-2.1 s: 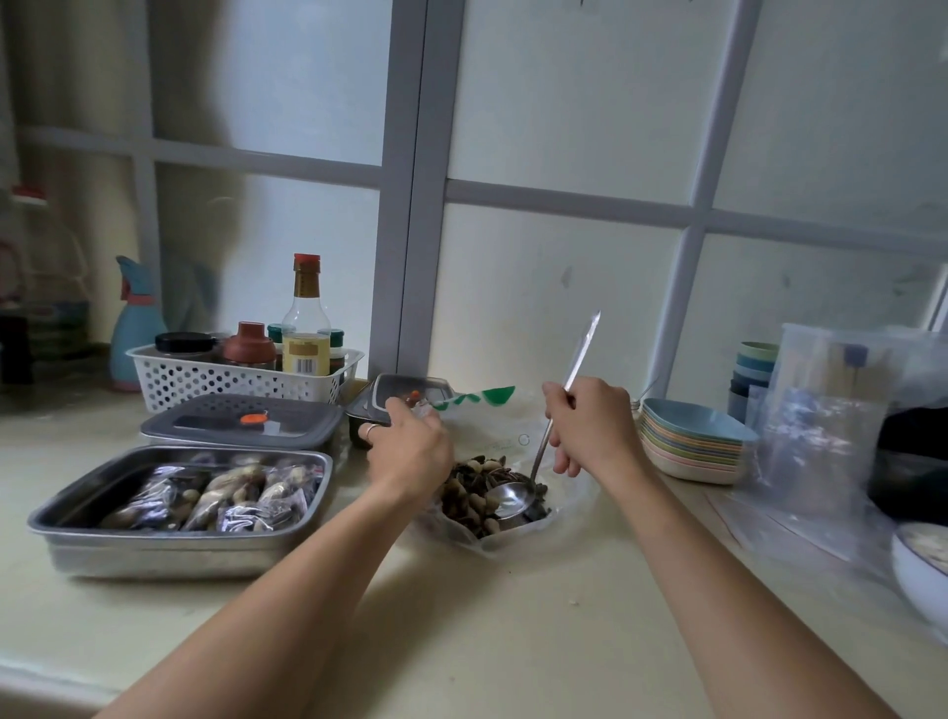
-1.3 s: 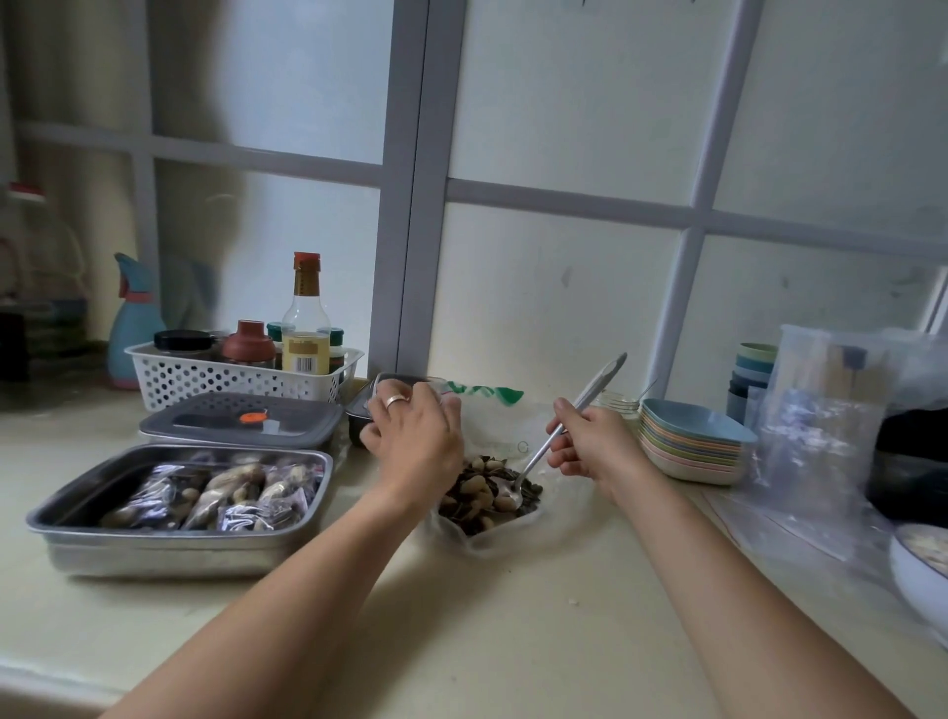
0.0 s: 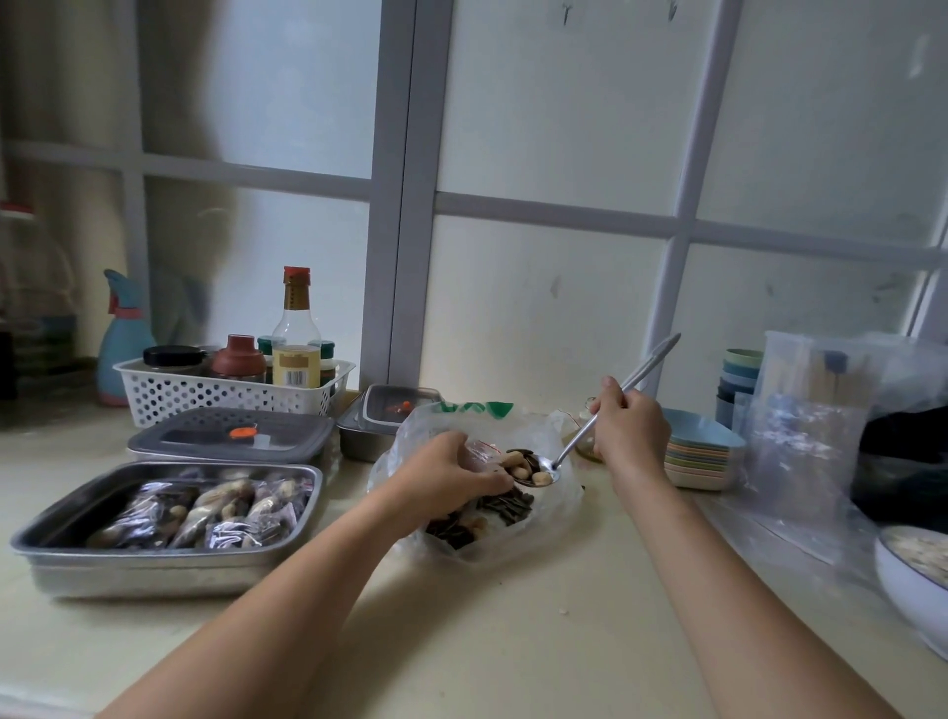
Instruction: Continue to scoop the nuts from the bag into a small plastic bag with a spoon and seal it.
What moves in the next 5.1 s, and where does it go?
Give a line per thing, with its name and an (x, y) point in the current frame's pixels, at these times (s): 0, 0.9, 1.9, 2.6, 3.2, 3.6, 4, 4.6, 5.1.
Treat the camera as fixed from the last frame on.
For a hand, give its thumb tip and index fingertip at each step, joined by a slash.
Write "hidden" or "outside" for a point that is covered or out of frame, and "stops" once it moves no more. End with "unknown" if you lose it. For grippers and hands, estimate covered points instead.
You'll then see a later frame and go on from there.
long metal spoon: (595, 417) (576, 406) (525, 375) (573, 378) (544, 403) (527, 410) (529, 429) (577, 433) (548, 453)
small clear zip bag for nuts: (480, 460) (495, 477) (482, 454) (468, 453) (438, 435) (449, 418) (450, 422) (463, 446) (468, 454)
left hand: (509, 479)/(478, 463) (519, 497)/(488, 477) (512, 453)/(477, 459) (484, 442)/(464, 443) (449, 431)/(435, 436) (469, 406)/(450, 417) (471, 408)/(452, 419) (488, 425)/(471, 423) (490, 445)/(478, 442)
right hand: (611, 382)/(589, 413) (588, 358)/(585, 399) (533, 345)/(543, 358) (590, 342)/(581, 370) (545, 376)/(544, 403) (531, 385)/(529, 416) (543, 399)/(533, 432) (603, 405)/(583, 428) (553, 436)/(548, 471)

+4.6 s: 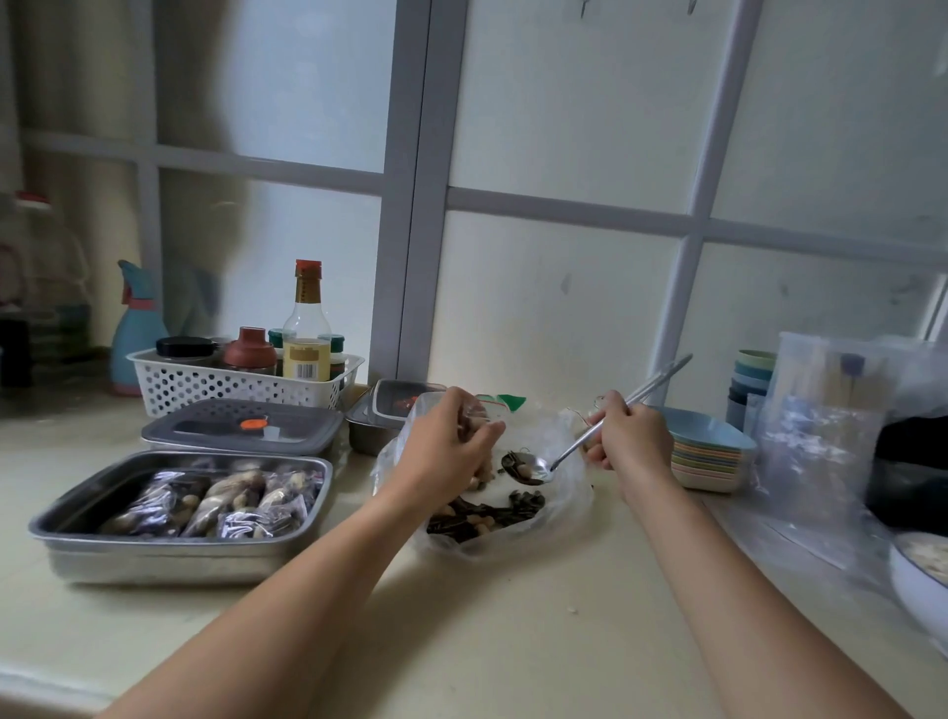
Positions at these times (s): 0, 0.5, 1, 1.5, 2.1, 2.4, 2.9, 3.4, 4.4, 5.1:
long metal spoon: (592, 430) (563, 450) (542, 468) stops
small clear zip bag for nuts: (472, 442) (478, 450) (483, 444) (480, 449) (490, 453) (495, 454) (485, 461) (488, 460) stops
left hand: (498, 422)/(481, 419) (500, 441)/(488, 438) (505, 451)/(482, 433) (503, 462)/(481, 422) (511, 457)/(489, 439) (513, 437)/(517, 445) (495, 425)/(499, 435) (498, 416)/(498, 426) (472, 386)/(492, 402) (495, 410)/(510, 418)
right hand: (613, 404)/(593, 427) (562, 434)/(557, 468) (532, 410)/(535, 441) (483, 441)/(483, 438) (496, 422)/(494, 435) (503, 413)/(498, 421) (497, 420)/(509, 435) (515, 408)/(522, 395) (499, 405)/(498, 414) (506, 411)/(502, 421)

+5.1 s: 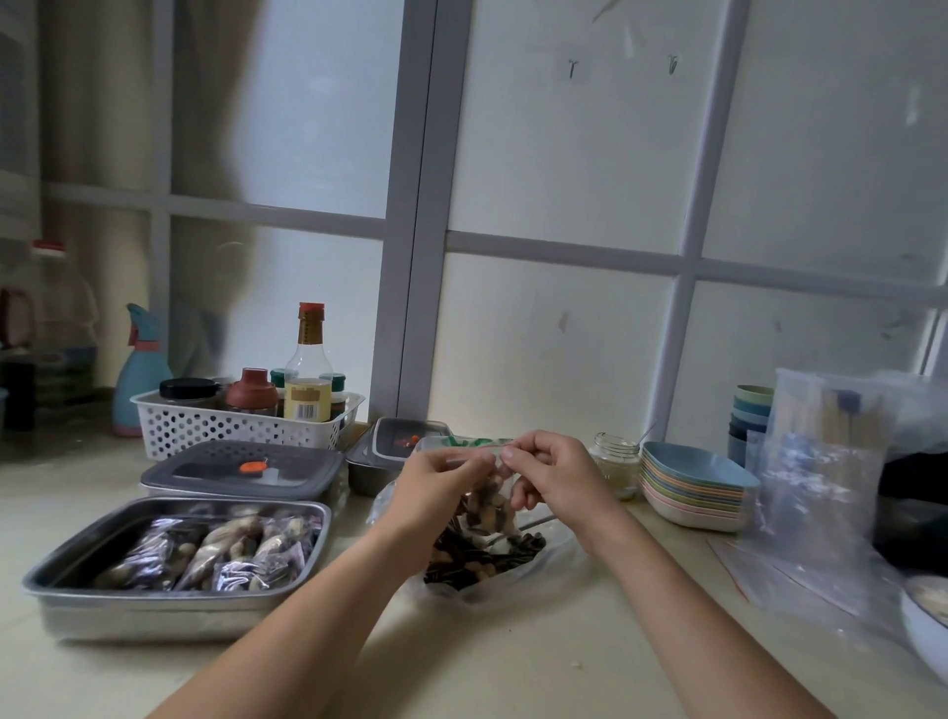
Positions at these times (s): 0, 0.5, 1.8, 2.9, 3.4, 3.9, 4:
left hand: (494, 452)/(509, 461) (484, 443)/(496, 465) (490, 448)/(497, 468) (494, 457)/(501, 472) (493, 462)/(490, 473) stops

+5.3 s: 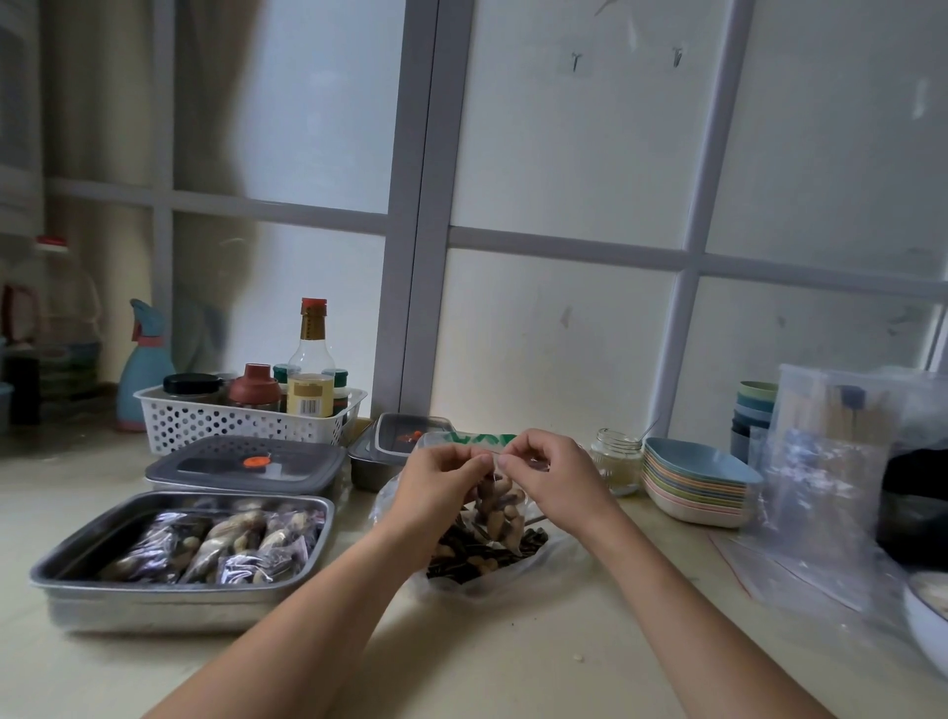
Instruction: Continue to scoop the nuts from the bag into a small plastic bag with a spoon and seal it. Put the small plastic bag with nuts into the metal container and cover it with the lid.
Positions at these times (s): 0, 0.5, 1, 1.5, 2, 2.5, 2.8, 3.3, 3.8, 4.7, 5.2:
small clear zip bag for nuts: (495, 501) (495, 505) (493, 503) (487, 498) (488, 499) (495, 494) (509, 491) (501, 480) (509, 472) (387, 465) (162, 546)
left hand: (490, 456)/(500, 467) (493, 463)/(497, 475) (493, 460)/(496, 469) (488, 459)/(489, 468) (484, 452)/(489, 468) (488, 452)/(490, 463) (509, 484)/(481, 439) (495, 486)/(488, 446) (506, 481)/(506, 483) (379, 463)/(374, 474) (106, 521)/(165, 542)
right hand: (501, 456)/(505, 467) (499, 460)/(505, 471) (498, 459)/(504, 471) (497, 454)/(501, 465) (511, 455)/(514, 468) (526, 454)/(520, 467) (538, 444)/(541, 433) (506, 468)/(503, 451) (494, 501)/(511, 483) (451, 465)/(449, 451) (464, 478)/(456, 490)

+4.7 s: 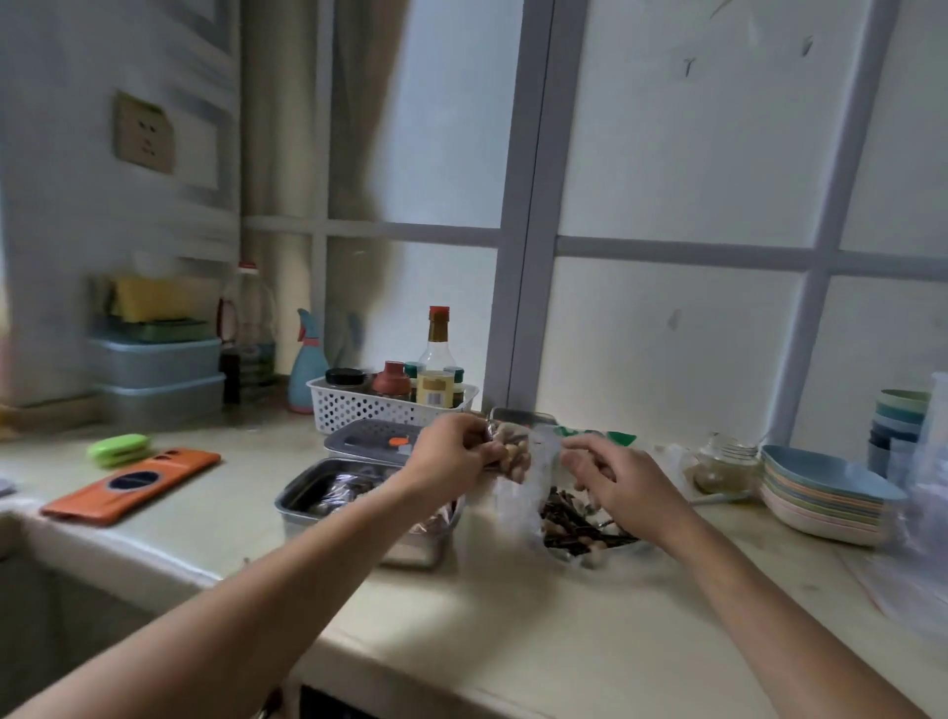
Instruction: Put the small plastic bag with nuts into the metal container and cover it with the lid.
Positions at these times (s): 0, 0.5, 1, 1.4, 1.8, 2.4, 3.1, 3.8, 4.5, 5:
small clear zip bag for nuts: (504, 452) (336, 501) (358, 505) (360, 503) (371, 500) (356, 503) (345, 514) hidden hidden hidden
gray lid with orange valve: (523, 420) (523, 420) (523, 420) (523, 420) (515, 422) (493, 380) (395, 475) (388, 493) (384, 498) (376, 490)
left hand: (499, 449)/(496, 458) (308, 477)/(342, 497) (356, 513)/(363, 501) (358, 513)/(364, 502) (358, 511)/(365, 504) (370, 479)/(364, 489) (328, 439)/(324, 445) (338, 435)/(324, 454) (374, 463)/(335, 482) (334, 436)/(329, 455)
right hand: (562, 455)/(558, 444) (572, 468)/(564, 478) (544, 449)/(531, 456) (423, 448)/(447, 459) (489, 446)/(493, 426) (519, 369)/(526, 377) (472, 465)/(479, 462) (449, 463)/(470, 481) (400, 470)/(465, 491) (444, 470)/(443, 489)

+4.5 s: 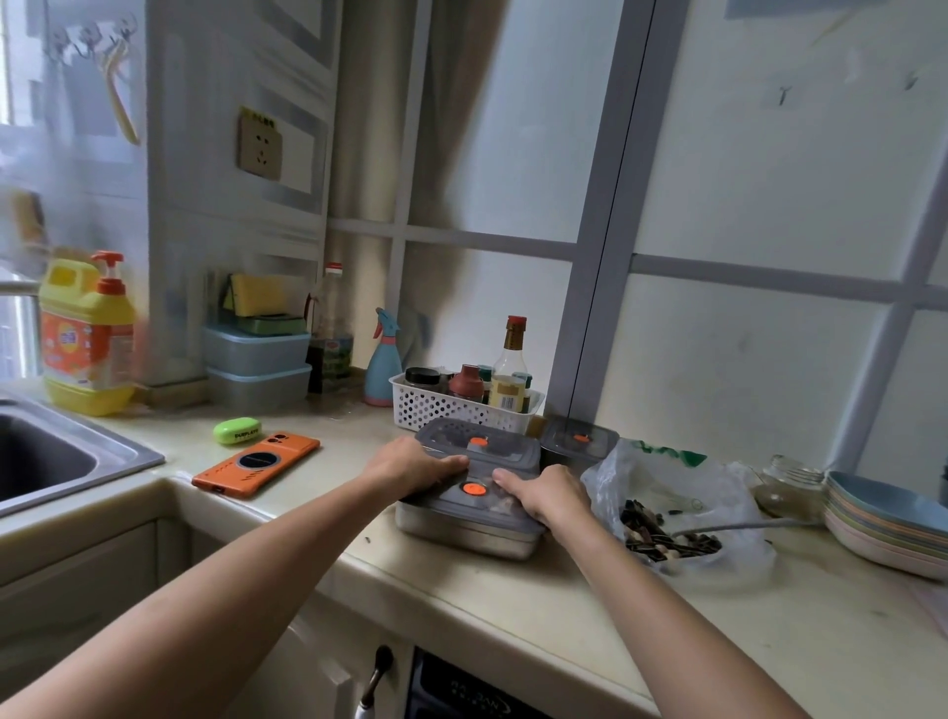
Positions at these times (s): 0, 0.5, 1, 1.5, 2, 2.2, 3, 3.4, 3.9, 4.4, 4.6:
metal container with nut packets: (470, 523) (465, 513) (583, 430) stops
gray lid with orange valve: (474, 492) (469, 485) (583, 410) stops
empty metal container: (477, 460) (477, 460) (477, 460) (481, 466) (474, 485) (476, 506) (470, 506) (471, 495) (469, 496) (472, 490) (465, 483)
gray lid with orange valve: (478, 442) (478, 442) (478, 442) (480, 444) (478, 462) (479, 480) (474, 472) (463, 414) (386, 439) (360, 446) (360, 446)
left hand: (468, 460)/(431, 474) (431, 433)/(423, 448) (430, 418)/(419, 421) (436, 436)/(429, 436) (417, 439)/(423, 450) (421, 446)/(408, 467) (458, 439)/(449, 430) (444, 376)/(435, 366) (392, 442)/(405, 446) (430, 458)/(429, 459) (418, 453)/(417, 448)
right hand: (491, 468)/(543, 491) (533, 472)/(531, 489) (640, 437)/(624, 444) (602, 448)/(595, 438) (545, 456)/(542, 471) (540, 454)/(549, 464) (522, 432)/(539, 437) (561, 414)/(530, 455) (538, 463)/(524, 458) (557, 460)/(543, 461) (617, 438)/(600, 439)

